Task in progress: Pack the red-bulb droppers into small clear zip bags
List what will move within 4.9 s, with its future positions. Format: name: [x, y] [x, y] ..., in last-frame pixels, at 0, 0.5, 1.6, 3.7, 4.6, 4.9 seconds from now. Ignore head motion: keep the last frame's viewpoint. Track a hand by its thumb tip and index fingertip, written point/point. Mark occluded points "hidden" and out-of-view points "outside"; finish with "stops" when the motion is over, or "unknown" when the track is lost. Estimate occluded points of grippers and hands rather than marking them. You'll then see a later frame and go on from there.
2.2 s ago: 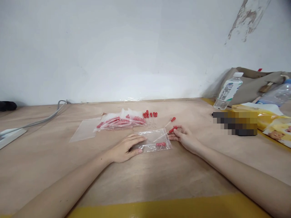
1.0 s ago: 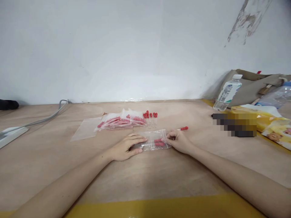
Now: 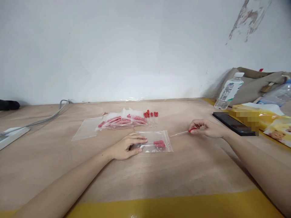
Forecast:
red-bulb dropper: [185, 132] [165, 138] [155, 139] hidden hidden hidden
red-bulb dropper: [157, 118] [157, 118] [157, 118] hidden [165, 135] [162, 138]
right hand: [190, 133]/[190, 133] [172, 138]/[169, 138] [164, 137]/[162, 136] unknown

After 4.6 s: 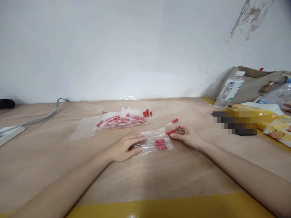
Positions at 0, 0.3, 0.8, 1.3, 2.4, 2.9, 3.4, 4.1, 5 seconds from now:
red-bulb dropper: [164, 135] [161, 138] [155, 139] [155, 137] [152, 140] [152, 140] [152, 140] hidden hidden
red-bulb dropper: [171, 123] [171, 123] [171, 123] [171, 123] [183, 129] [183, 133] [166, 137] [157, 139] [154, 138]
right hand: [171, 134]/[173, 132] [168, 138]/[168, 136] [165, 136]/[163, 136] [164, 135]/[163, 134] [186, 128]/[185, 129] [180, 134]/[179, 135] [172, 137]/[169, 135] [166, 137]/[166, 133] [165, 134]/[162, 137]

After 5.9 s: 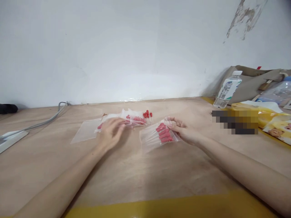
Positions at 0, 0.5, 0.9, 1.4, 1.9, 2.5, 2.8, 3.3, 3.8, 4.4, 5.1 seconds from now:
clear zip bag: [159, 134] [111, 119] stops
clear zip bag: [86, 130] [87, 127] [85, 127] [146, 134] [157, 148] [157, 149] [158, 149] [157, 146] [155, 145] [156, 146] [153, 143]
red-bulb dropper: [151, 119] [151, 119] [151, 119] [155, 118] [158, 118] [168, 120] [174, 127] [173, 131] [163, 143] [162, 144] [156, 147]
left hand: [122, 127]/[125, 122] [92, 128]/[85, 129] [88, 130]/[84, 129] [137, 137]/[142, 129] [150, 151]/[155, 143] [150, 154]/[155, 144] [150, 152]/[155, 145] [150, 152]/[154, 142] [149, 152]/[152, 140] [146, 149]/[152, 144] [149, 155]/[154, 143]
right hand: [167, 125]/[165, 122] [118, 115]/[115, 112] unknown

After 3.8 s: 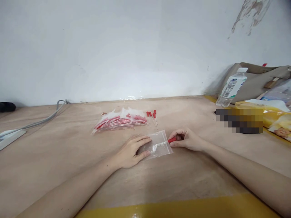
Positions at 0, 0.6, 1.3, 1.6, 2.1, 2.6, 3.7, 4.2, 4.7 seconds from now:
red-bulb dropper: [165, 143] [164, 144] [157, 147] [158, 145] [157, 147] [158, 149] stops
red-bulb dropper: [156, 116] [156, 116] [156, 116] [156, 116] [156, 116] [156, 116] [156, 116] [173, 119] [184, 129]
left hand: [150, 152]/[154, 140] [147, 149]/[153, 144] stops
right hand: [171, 145]/[171, 141] [169, 146]/[170, 143] [166, 148]/[166, 145] [165, 140]/[166, 139] [165, 147]/[169, 142] [169, 139]/[173, 140] [154, 117]/[156, 115] [169, 118]/[172, 114] [182, 127]/[188, 121]

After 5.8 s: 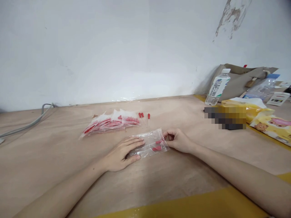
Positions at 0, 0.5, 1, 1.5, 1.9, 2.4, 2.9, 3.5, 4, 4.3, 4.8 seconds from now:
red-bulb dropper: [149, 120] [149, 120] [149, 120] [149, 120] [147, 120] [177, 124] [170, 134] [162, 144] [151, 147] stops
red-bulb dropper: [144, 119] [144, 119] [144, 119] [144, 119] [144, 119] [144, 119] [144, 119] [144, 119] [144, 119] [144, 119] [157, 123]
right hand: [161, 144]/[161, 142] [160, 143]/[158, 143] [158, 140]/[164, 143] [160, 127]/[163, 126] [147, 118]/[148, 117] [178, 119]/[178, 114] [173, 128]/[174, 124] [169, 144]/[170, 141] [162, 142]/[163, 146] [162, 126]/[164, 127] unknown

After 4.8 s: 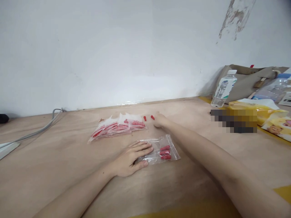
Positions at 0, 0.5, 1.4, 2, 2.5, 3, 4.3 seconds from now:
red-bulb dropper: [164, 126] [182, 130] [159, 147] [159, 146] [156, 147] stops
red-bulb dropper: [146, 123] [146, 123] [146, 123] [146, 123] [146, 123] [153, 121] [172, 138]

